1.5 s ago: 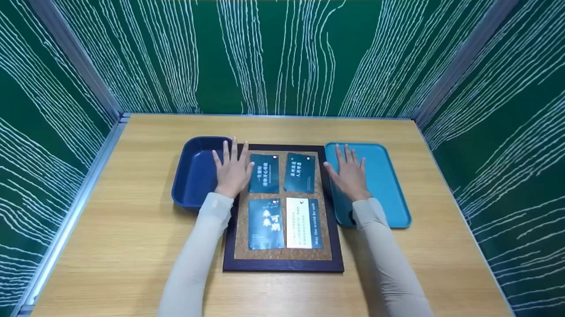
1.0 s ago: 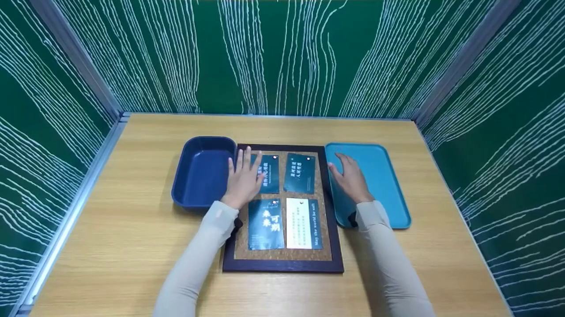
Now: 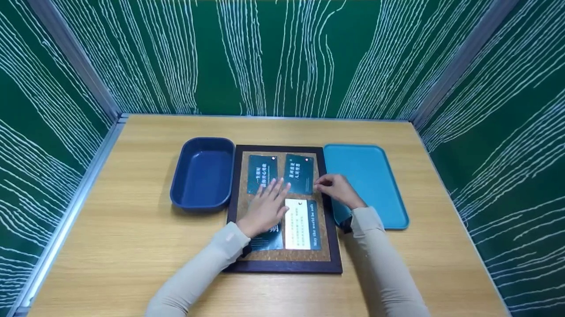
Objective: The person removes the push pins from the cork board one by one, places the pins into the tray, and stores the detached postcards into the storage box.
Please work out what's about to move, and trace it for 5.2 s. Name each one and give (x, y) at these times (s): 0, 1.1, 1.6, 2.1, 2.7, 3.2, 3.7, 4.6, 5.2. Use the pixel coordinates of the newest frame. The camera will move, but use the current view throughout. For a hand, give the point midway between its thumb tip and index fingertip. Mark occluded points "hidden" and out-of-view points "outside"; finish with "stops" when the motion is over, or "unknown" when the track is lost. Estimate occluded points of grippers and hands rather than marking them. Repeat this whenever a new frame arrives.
left hand: (300, 193) (314, 219) (315, 226) (317, 231) stops
right hand: (326, 184) (315, 196) (313, 199) stops

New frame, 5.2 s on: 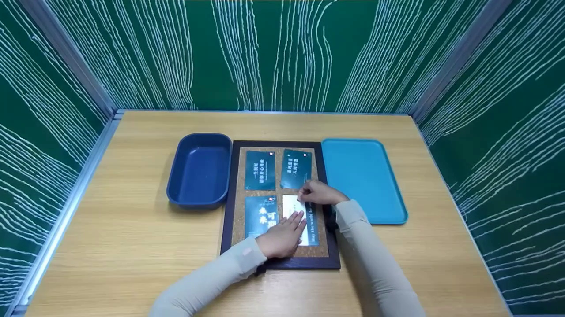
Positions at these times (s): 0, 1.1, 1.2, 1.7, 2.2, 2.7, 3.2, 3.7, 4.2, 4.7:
small metal push pin: (298, 198) (298, 199) (299, 198) (299, 198) (300, 197) (307, 187) (322, 179) (335, 176) (344, 176) (350, 175)
right hand: (311, 198) (310, 197) (310, 197) (310, 197) (312, 194) (318, 184) (333, 175) (348, 174) (357, 174) (363, 174)

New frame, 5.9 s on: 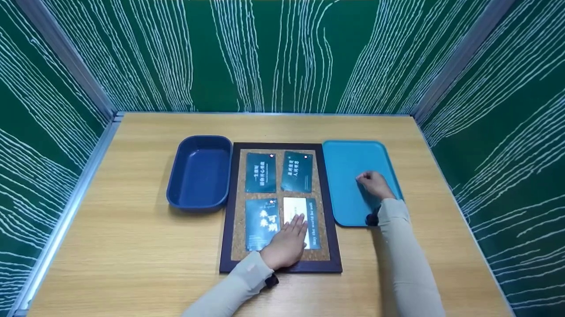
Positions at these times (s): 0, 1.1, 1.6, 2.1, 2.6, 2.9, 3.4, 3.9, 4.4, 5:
right hand: (369, 177) (371, 177) (369, 174) (354, 174) (340, 181) (334, 185) (330, 189) stops

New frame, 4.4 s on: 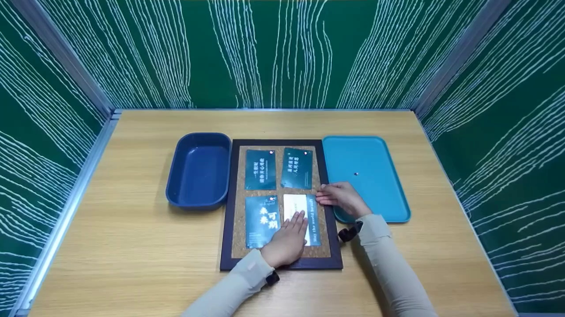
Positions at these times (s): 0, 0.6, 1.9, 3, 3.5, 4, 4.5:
left hand: (318, 227) (318, 227) (318, 227) (318, 228) (322, 227) (311, 205) (281, 175)
right hand: (331, 187) (331, 187) (327, 194) (325, 204) stops

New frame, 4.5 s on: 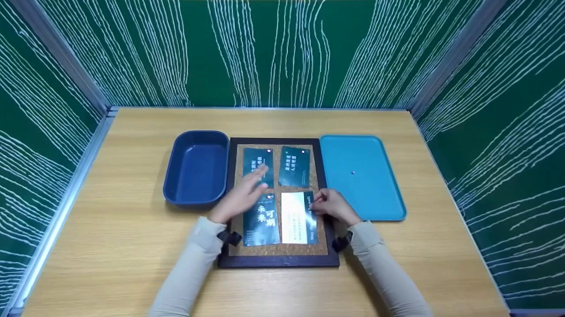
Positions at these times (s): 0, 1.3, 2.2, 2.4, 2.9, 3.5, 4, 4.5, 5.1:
white and teal postcard: (299, 217) (299, 217) (299, 218) (299, 218) (298, 215) (292, 203) (278, 189) (260, 176) (240, 166)
left hand: (279, 173) (173, 152) (179, 162) stops
right hand: (323, 203) (323, 203) (323, 203) (323, 203) (323, 198) (318, 185) (306, 173) (290, 160) (271, 151)

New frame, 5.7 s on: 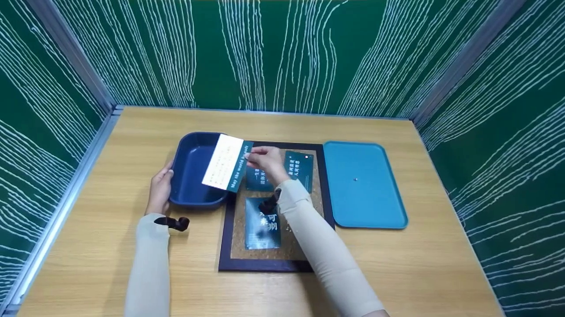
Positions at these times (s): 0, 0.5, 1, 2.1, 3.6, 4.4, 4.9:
white and teal postcard: (227, 163) (217, 162) (208, 167) (203, 177) (203, 184) stops
left hand: (185, 163) (184, 164) (184, 163) (184, 163) (184, 163) (184, 158) (199, 148)
right hand: (259, 152) (248, 153) (237, 156) (228, 165) (230, 164) (232, 160) (240, 160)

